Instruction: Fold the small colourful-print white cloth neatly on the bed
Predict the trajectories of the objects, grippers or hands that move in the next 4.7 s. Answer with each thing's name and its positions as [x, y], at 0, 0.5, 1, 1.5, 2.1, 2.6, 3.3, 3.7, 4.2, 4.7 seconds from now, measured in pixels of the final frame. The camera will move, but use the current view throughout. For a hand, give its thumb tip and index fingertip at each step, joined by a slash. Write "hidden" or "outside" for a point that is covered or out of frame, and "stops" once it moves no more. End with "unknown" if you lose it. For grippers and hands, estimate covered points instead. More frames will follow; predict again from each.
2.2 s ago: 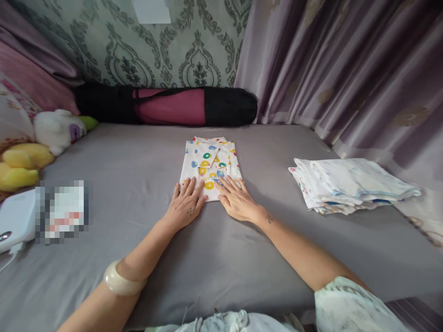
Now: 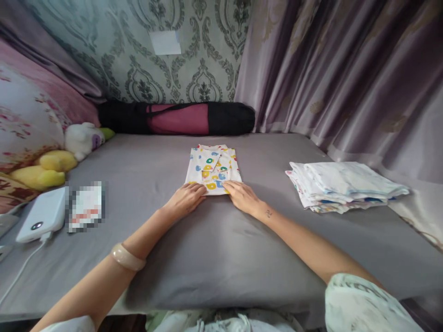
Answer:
small colourful-print white cloth: [213, 170] [213, 167] [214, 161] [213, 158] stops
left hand: [205, 196]/[207, 194] [184, 185]/[190, 183] [191, 162]/[192, 164] [190, 156]/[192, 156] [190, 149]/[192, 149] [193, 148]/[193, 149] [193, 150]/[193, 154] [192, 149]/[189, 152] [209, 152]/[209, 145] [209, 153]/[206, 148]
right hand: [232, 191]/[220, 186] [243, 183]/[233, 180] [236, 162]/[235, 164] [236, 154]/[235, 157] [233, 145]/[233, 147] [232, 146]/[233, 148] [233, 149]/[235, 151] [234, 150]/[236, 150] [212, 152]/[210, 145] [213, 152]/[214, 146]

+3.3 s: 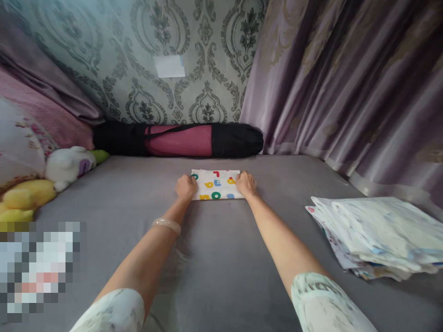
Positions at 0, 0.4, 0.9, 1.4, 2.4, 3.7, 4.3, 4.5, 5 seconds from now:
left hand: [193, 177]/[192, 181] [192, 176]/[189, 178] [211, 180]/[212, 171] [211, 180]/[208, 173] [206, 180]/[199, 172] [205, 180]/[201, 173] [211, 180]/[206, 173] [211, 180]/[206, 173] [214, 181]/[212, 175]
right hand: [239, 175]/[241, 177] [240, 177]/[242, 176] [215, 180]/[212, 171] [216, 179]/[217, 172] [231, 178]/[232, 171] [229, 178]/[231, 172] [221, 179]/[223, 172] [221, 179]/[223, 172] [218, 180]/[217, 173]

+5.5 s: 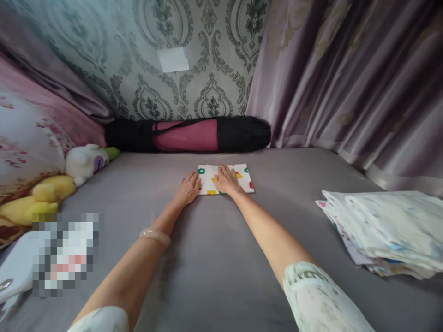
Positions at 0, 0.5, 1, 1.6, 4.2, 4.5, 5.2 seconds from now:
small colourful-print white cloth: [224, 179] [224, 179] [224, 179] [224, 179] [223, 177] [223, 176] [224, 199]
left hand: [199, 179]/[199, 173] [199, 180]/[201, 175] [196, 182]/[199, 180] [187, 181]/[193, 175] [209, 166]/[208, 161] unknown
right hand: [215, 174]/[218, 166] [211, 174]/[213, 166] [203, 174]/[204, 167] [193, 180]/[196, 171] [241, 166]/[237, 162] [244, 162]/[240, 161] [253, 200]/[243, 200]

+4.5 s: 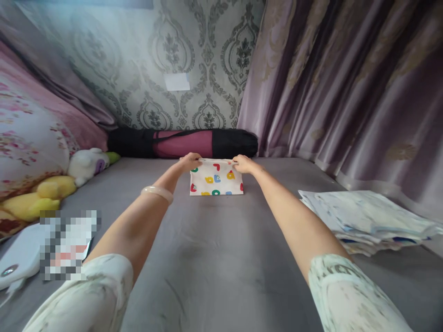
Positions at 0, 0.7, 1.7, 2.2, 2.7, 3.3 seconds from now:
small colourful-print white cloth: [217, 178] [217, 195] [215, 202] stops
right hand: [235, 166]/[231, 166] [242, 196]/[233, 197] [214, 200]/[213, 189] [215, 199]/[215, 189] [220, 195]/[224, 187] [226, 192]/[230, 184]

